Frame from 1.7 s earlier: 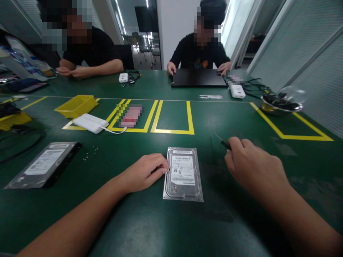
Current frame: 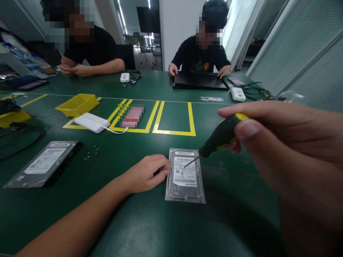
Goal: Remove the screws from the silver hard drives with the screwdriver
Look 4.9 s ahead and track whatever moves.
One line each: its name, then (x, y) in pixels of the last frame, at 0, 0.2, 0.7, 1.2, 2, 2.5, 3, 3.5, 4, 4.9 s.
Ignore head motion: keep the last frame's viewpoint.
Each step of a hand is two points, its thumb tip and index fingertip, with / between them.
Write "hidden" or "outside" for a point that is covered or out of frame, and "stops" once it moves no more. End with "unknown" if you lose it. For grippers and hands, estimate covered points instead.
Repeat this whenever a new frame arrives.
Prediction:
black and yellow screwdriver: (210, 146) (191, 151) (180, 155) (179, 155) (173, 156) (171, 158) (171, 162) (172, 155) (171, 155) (170, 154)
right hand: (231, 128)/(215, 118) (202, 140)/(195, 132) (187, 146)/(182, 143) (186, 146)/(181, 142) (176, 155)/(169, 149) (183, 157)/(166, 153) (179, 159)/(167, 157) (186, 153)/(168, 147) (179, 153)/(167, 146) (178, 150)/(164, 143)

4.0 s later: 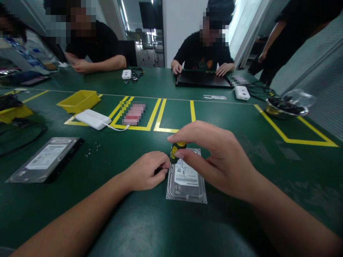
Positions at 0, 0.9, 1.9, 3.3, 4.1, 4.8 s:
black and yellow screwdriver: (174, 154) (173, 152) (170, 155) (177, 145) (172, 152) (173, 152)
right hand: (182, 152)/(170, 145) (182, 148)/(167, 141) (179, 152)/(165, 143) (165, 148)/(181, 145) (187, 142)/(165, 141) (187, 142)/(167, 140)

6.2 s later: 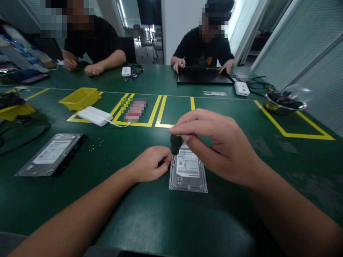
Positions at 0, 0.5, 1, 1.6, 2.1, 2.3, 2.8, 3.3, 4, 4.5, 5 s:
black and yellow screwdriver: (176, 146) (175, 148) (176, 149) (178, 150) (178, 152) (177, 151) (181, 153) stops
left hand: (167, 163)/(169, 163) (167, 163)/(168, 163) (167, 163)/(168, 164) (166, 164)/(167, 165) (166, 164)/(167, 165) (166, 163)/(167, 164) (168, 161)/(166, 160) (171, 156)/(169, 155) (169, 155)/(167, 156) (169, 156)/(168, 157) (169, 152)/(167, 153)
right hand: (188, 135)/(170, 136) (183, 138)/(171, 138) (189, 136)/(170, 137) (191, 136)/(171, 138) (190, 138)/(170, 139) (190, 138)/(170, 139) (193, 139)/(174, 140) (192, 144)/(174, 143) (189, 143)/(175, 139) (191, 141)/(175, 140) (192, 142)/(176, 142)

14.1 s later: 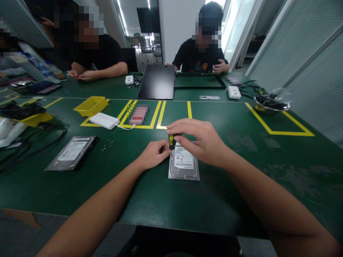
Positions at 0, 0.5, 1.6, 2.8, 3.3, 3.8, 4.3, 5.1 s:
left hand: (170, 151)/(166, 153) (170, 151)/(168, 152) (170, 151)/(169, 152) (170, 151)/(168, 152) (170, 151)/(168, 152) (169, 157)/(168, 156) stops
right hand: (179, 137)/(167, 136) (176, 137)/(170, 135) (179, 135)/(166, 134) (174, 133)/(174, 135) (168, 137)/(179, 136) (177, 135)/(167, 134) (181, 134)/(166, 135) (177, 137)/(166, 135)

